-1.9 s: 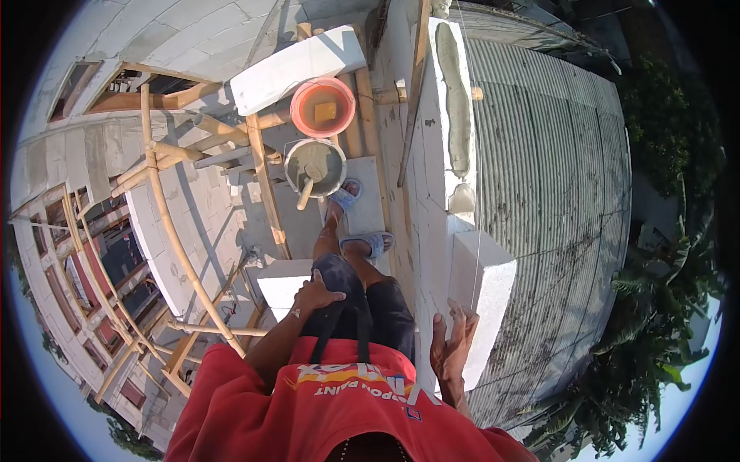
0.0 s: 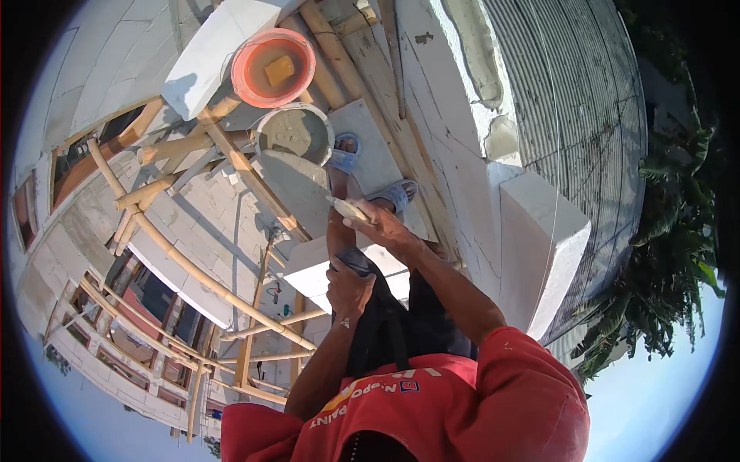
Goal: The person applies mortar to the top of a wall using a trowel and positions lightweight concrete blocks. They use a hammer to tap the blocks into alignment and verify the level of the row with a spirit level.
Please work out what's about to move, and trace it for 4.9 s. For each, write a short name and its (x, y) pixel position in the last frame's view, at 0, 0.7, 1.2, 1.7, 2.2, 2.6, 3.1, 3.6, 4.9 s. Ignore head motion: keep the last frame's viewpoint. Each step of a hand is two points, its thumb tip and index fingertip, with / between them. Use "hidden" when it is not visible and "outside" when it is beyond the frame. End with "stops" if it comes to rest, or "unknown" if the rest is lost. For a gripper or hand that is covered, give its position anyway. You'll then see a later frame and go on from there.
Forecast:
steel trowel with wooden handle: (317, 196) (483, 168) (469, 157) (480, 175) (485, 179) (383, 179) (312, 139) stops
white lightweight concrete block: (546, 248) (546, 248) (546, 248) (546, 248) (546, 248) (546, 248) (546, 248) (532, 274) (590, 161)
left hand: (371, 279)/(330, 261) (356, 276)/(318, 253) (356, 278)/(317, 255) (357, 277)/(317, 255) (356, 278)/(316, 256) (355, 278)/(313, 257) (353, 271)/(311, 249) (565, 278)/(593, 258) (557, 63)/(640, 117)
right hand: (346, 220)/(350, 203) (476, 208)/(451, 201) (471, 202)/(448, 195) (475, 217)/(454, 207) (478, 216)/(454, 202) (397, 215)/(378, 209) (357, 239)/(361, 226) (519, 336)/(548, 315) (568, 289)/(615, 251)

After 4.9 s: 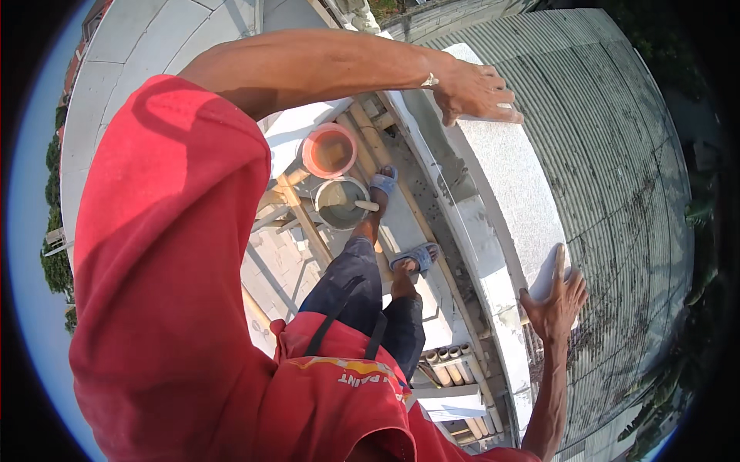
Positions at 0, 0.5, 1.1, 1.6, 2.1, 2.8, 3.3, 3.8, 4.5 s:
white lightweight concrete block: (515, 179) (444, 93) (418, 85) (417, 85) (420, 96) stops
left hand: (442, 120)/(521, 123) (373, 31)/(430, 12) (358, 27)/outside (359, 24)/outside (411, 64)/(439, 21) (429, 118)/(444, 76) unknown
right hand: (528, 297)/(563, 249) (458, 170)/(482, 114) (429, 153)/(453, 97) (425, 153)/(451, 102) (435, 133)/(459, 104) (421, 344)/(421, 343) (376, 363)/(370, 361) (341, 333)/(338, 328) (367, 374)/(359, 372)

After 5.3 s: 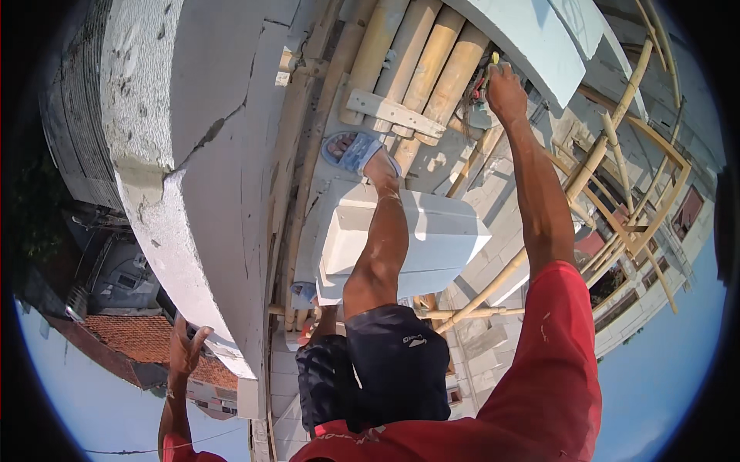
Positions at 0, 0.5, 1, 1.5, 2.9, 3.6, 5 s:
claw hammer with yellow handle: (488, 76) (496, 90) (529, 135) (458, 326) (264, 412) (261, 403) (260, 405)
left hand: (212, 326)/(197, 306) (207, 333)/(193, 316) (219, 322)/(200, 298) (183, 418)/(168, 396) (249, 404)/(266, 387) stops
right hand: (496, 84)/(497, 76) (508, 91)/(510, 91) (553, 157)/(553, 160) (511, 330)/(520, 321) (272, 405)/(279, 415) (269, 401)/(278, 406) (270, 404)/(279, 407)

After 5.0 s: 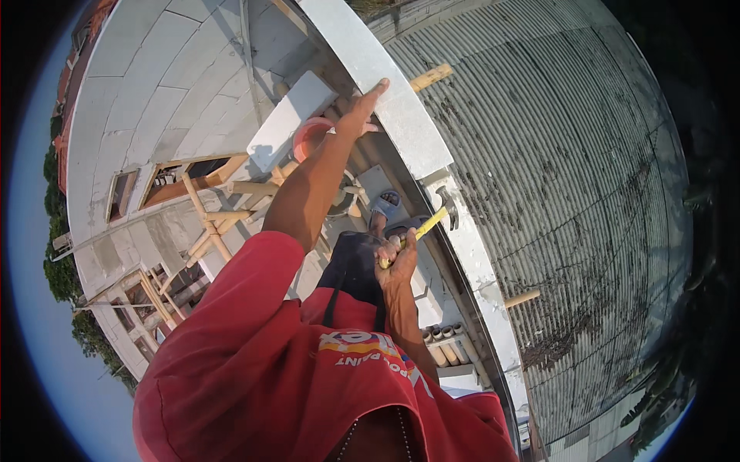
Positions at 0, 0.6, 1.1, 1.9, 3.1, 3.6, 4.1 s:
claw hammer with yellow handle: (428, 225) (440, 257) (445, 259) (368, 20) (412, 265) (430, 209) (420, 199)
left hand: (389, 83)/(358, 90) (400, 88)/(371, 96) (398, 90)/(368, 98) (412, 87)/(378, 92) (398, 86)/(365, 90) (400, 91)/(367, 92) (394, 89)/(361, 95)
right hand: (415, 232)/(403, 241) (454, 284)/(443, 302) (466, 298)/(461, 316) (386, 48)/(402, 58) (420, 297)/(421, 303) (435, 227)/(425, 240) (419, 203)/(410, 216)

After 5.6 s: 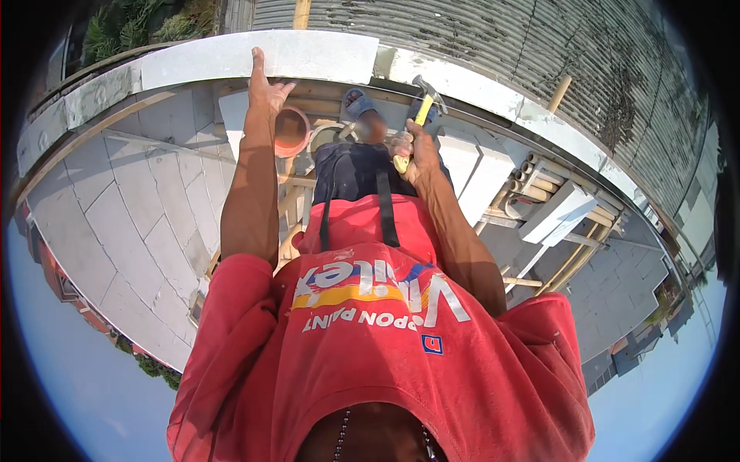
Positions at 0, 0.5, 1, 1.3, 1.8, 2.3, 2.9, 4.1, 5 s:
claw hammer with yellow handle: (421, 115) (388, 101) (426, 137) (432, 148) (394, 12) (377, 47) (364, 52) (415, 73) (450, 145)
right hand: (409, 119)/(411, 136) (369, 113)/(371, 121) (428, 158)/(434, 165) (468, 172)/(481, 178) (453, 61)/(459, 76) (418, 72)/(442, 72) (408, 71)/(428, 65) (410, 59)/(416, 55) (469, 159)/(485, 169)

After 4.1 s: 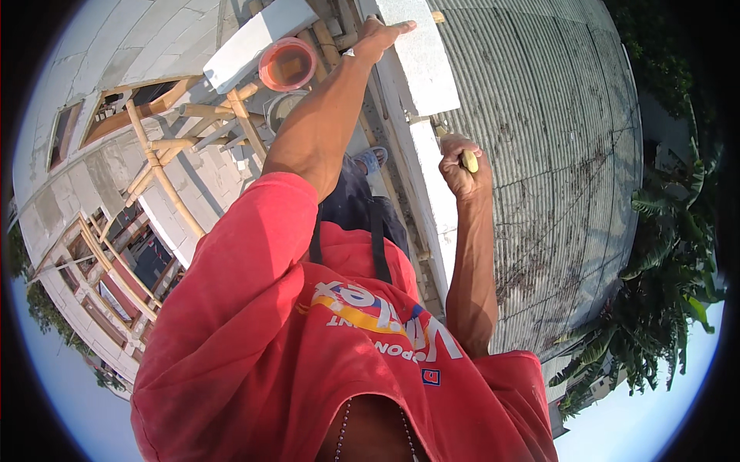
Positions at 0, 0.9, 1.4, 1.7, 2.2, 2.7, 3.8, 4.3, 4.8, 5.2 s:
steel trowel with wooden handle: (309, 117) (309, 117) (309, 117) (309, 117) (309, 117) (307, 119) (325, 132) (334, 140) (329, 151) (380, 180)
claw hammer with yellow handle: (458, 148) (400, 207) (442, 193) stops
left hand: (419, 28)/(374, 21) (404, 23)/(355, 10) (423, 31)/(361, 15) (428, 29)/(361, 12) (430, 29)/(373, 19) (324, 219)/(314, 224) (340, 223)/(318, 221) (336, 223)/(315, 221) (318, 212)/(306, 210) (308, 219)/(296, 214)
right hand: (460, 138)/(468, 140) (400, 228)/(398, 245) (433, 208)/(436, 218) (436, 213)/(449, 215) (329, 146)/(341, 133) (314, 127)/(323, 112) (351, 148)/(347, 134) (343, 146)/(350, 149) (345, 175)/(340, 177) (379, 203)/(378, 209)

